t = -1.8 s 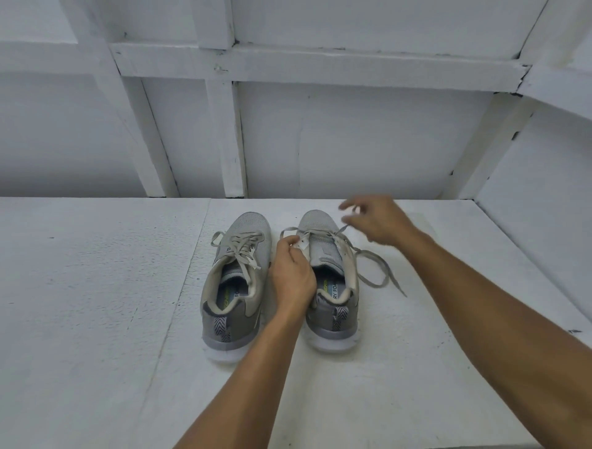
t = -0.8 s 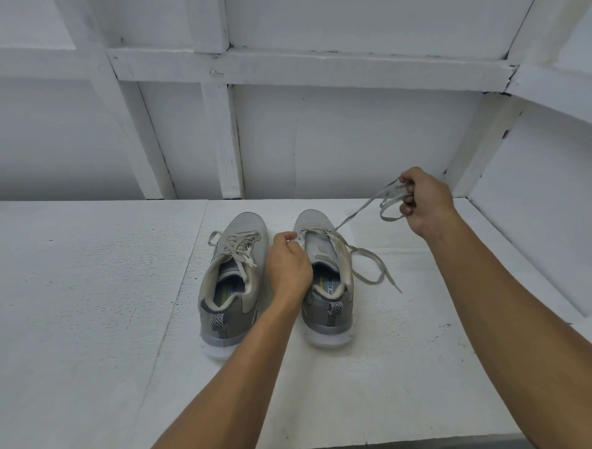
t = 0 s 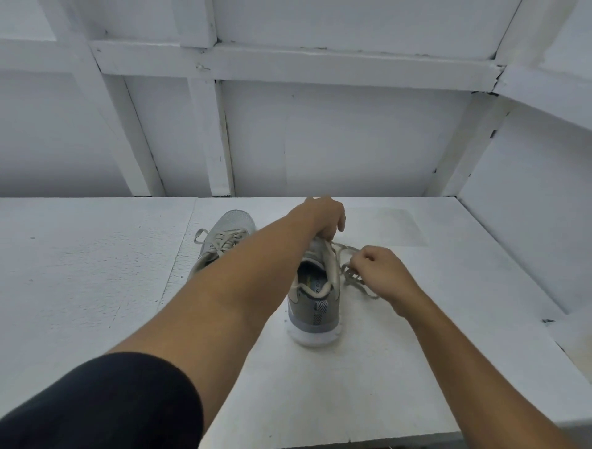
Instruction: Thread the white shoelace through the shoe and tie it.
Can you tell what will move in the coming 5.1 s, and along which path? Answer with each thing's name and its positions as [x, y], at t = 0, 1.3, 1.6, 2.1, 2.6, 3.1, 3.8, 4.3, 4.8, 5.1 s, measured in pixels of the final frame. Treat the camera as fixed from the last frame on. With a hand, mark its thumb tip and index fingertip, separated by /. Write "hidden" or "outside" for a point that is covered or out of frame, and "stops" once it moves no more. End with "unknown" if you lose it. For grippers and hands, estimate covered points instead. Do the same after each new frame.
off-white flat shoelace: [350, 264] [360, 264] [366, 269] [348, 275] [347, 280] [343, 281] [296, 230] [297, 230] [287, 221] [276, 227]
left hand: [326, 231]/[341, 225] [358, 259]/[361, 258] [344, 260]/[350, 247] [301, 227]/[292, 232] [284, 238]/[286, 234] [287, 236]/[288, 235] [242, 173]/[249, 173] [274, 223]/[270, 228] [243, 157]/[241, 156] [269, 169]/[266, 177]
right hand: [356, 258]/[354, 271] [393, 162]/[389, 162] [373, 147]/[363, 147] [311, 217]/[306, 216] [305, 228]/[299, 231] [304, 232]/[298, 233] [316, 243]/[330, 234] [324, 253]/[331, 255] [326, 252]/[332, 256] [324, 248]/[329, 250]

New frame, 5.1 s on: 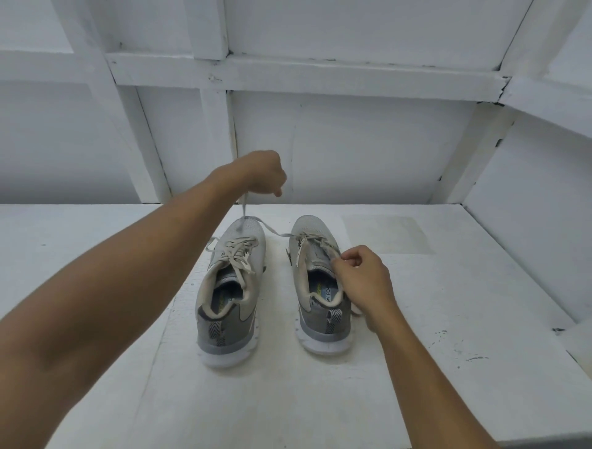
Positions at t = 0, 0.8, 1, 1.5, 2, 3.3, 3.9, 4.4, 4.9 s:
off-white flat shoelace: [287, 235] [359, 293] [360, 293] [360, 292] [360, 294] [349, 239] [362, 255] [358, 263] [352, 229]
left hand: [280, 178]/[276, 186] [318, 238]/[322, 239] [318, 239]/[320, 240] [316, 240]/[319, 239] [323, 237]/[326, 234] [289, 240]/[296, 247] [336, 240]/[346, 241] [329, 217]/[330, 226] [348, 156]/[355, 146]
right hand: [335, 256]/[339, 258] [341, 255]/[335, 255] [337, 255]/[333, 257] [337, 254]/[332, 257] [336, 248]/[336, 250] [385, 202]/[381, 198] [383, 229]/[372, 223] [372, 242]/[364, 227] [350, 232]/[351, 222]

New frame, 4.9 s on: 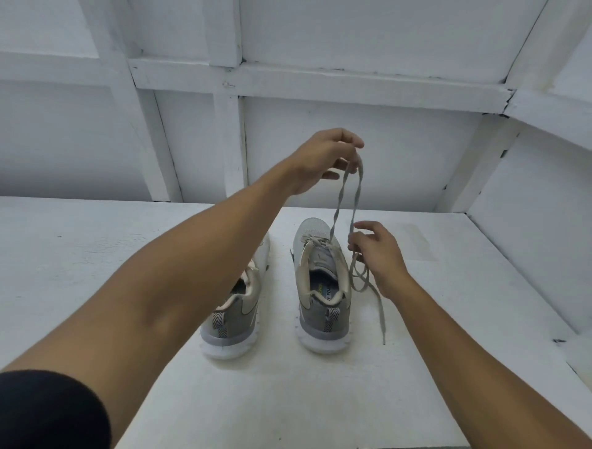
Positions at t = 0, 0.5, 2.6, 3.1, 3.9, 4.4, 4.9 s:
off-white flat shoelace: [354, 231] [359, 228] [353, 270] [352, 268] [352, 270] [297, 234] [305, 236]
left hand: [352, 161]/[359, 151] [350, 162]/[362, 151] [294, 251]/[295, 248] unknown
right hand: [352, 234]/[354, 225] [376, 208]/[384, 237] [318, 239]/[322, 244] [314, 242]/[316, 246] [308, 242]/[310, 250] [348, 258]/[351, 257] [339, 263]/[342, 266]

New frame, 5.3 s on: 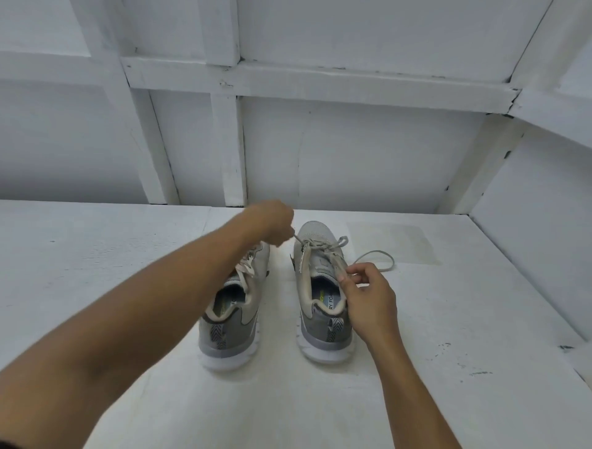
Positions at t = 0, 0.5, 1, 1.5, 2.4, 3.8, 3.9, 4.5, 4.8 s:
off-white flat shoelace: [319, 245] [299, 230] [296, 232] [301, 251] [330, 261] [339, 252] [331, 250] [347, 247] [333, 251]
left hand: [284, 230]/[277, 234] [272, 158]/[256, 174] [284, 201]/[275, 216] [323, 232]/[333, 232] [327, 246]/[332, 246] [323, 240]/[323, 229] [314, 246]/[310, 240] [293, 256]/[304, 253] [291, 257]/[301, 251]
right hand: [340, 268]/[345, 271] [341, 268]/[345, 271] [329, 252]/[341, 268] [347, 261]/[347, 263] [349, 260]/[344, 263] [344, 251]/[336, 255] [344, 251]/[336, 256] [428, 175]/[432, 170] [342, 252]/[341, 255]

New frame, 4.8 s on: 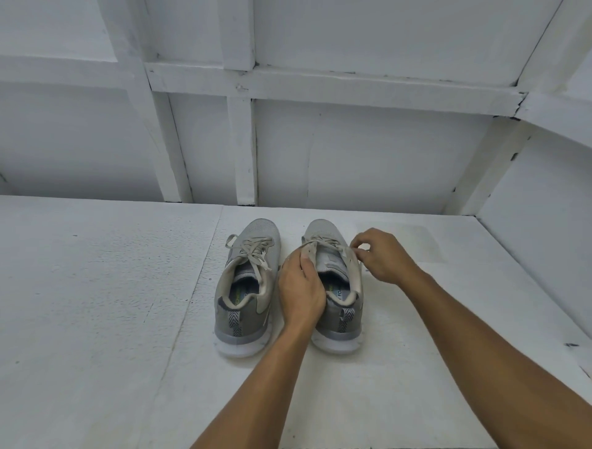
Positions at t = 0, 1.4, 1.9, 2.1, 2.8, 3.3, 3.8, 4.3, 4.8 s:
off-white flat shoelace: [342, 248] [373, 247] [375, 274] [377, 278] [376, 270] [373, 264] [372, 279] [366, 282] [365, 282]
left hand: [302, 251]/[311, 247] [303, 252]/[315, 257] [348, 239]/[344, 247] [350, 246]/[345, 248] [382, 233]/[379, 234] [371, 255]/[374, 253] [320, 241]/[321, 244] [294, 252]/[309, 262] [291, 253]/[306, 259]
right hand: [351, 249]/[350, 252] [401, 229]/[399, 237] [380, 267]/[375, 276] [382, 281]/[378, 285] [370, 238]/[369, 234] [412, 197]/[411, 199] [364, 196]/[359, 199] [322, 239]/[319, 245] [321, 241]/[318, 247]

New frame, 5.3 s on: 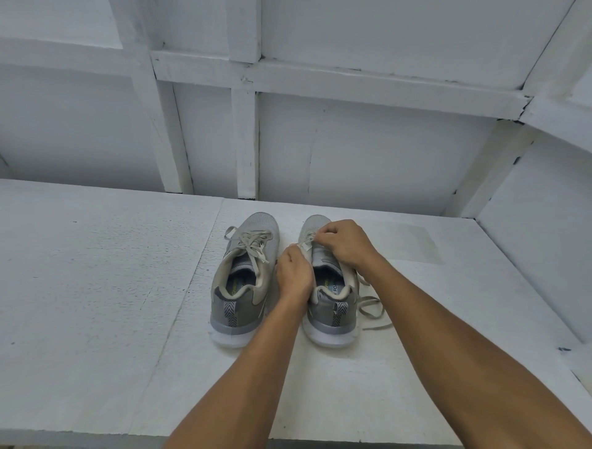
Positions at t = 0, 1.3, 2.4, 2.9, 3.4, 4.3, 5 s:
off-white flat shoelace: [361, 280] [314, 238] [305, 237] [331, 245] [339, 247] [342, 251] [359, 267]
left hand: [288, 247]/[302, 253] [272, 177]/[284, 175] [287, 213]/[285, 223] [333, 230]/[337, 234] [332, 240]/[335, 241] [336, 241]/[339, 243] [341, 236]/[342, 223]
right hand: [317, 237]/[314, 243] [328, 245]/[338, 226] [344, 250]/[346, 257] [342, 242]/[348, 263] [356, 251]/[352, 259] [358, 251]/[350, 261] [356, 246]/[343, 248]

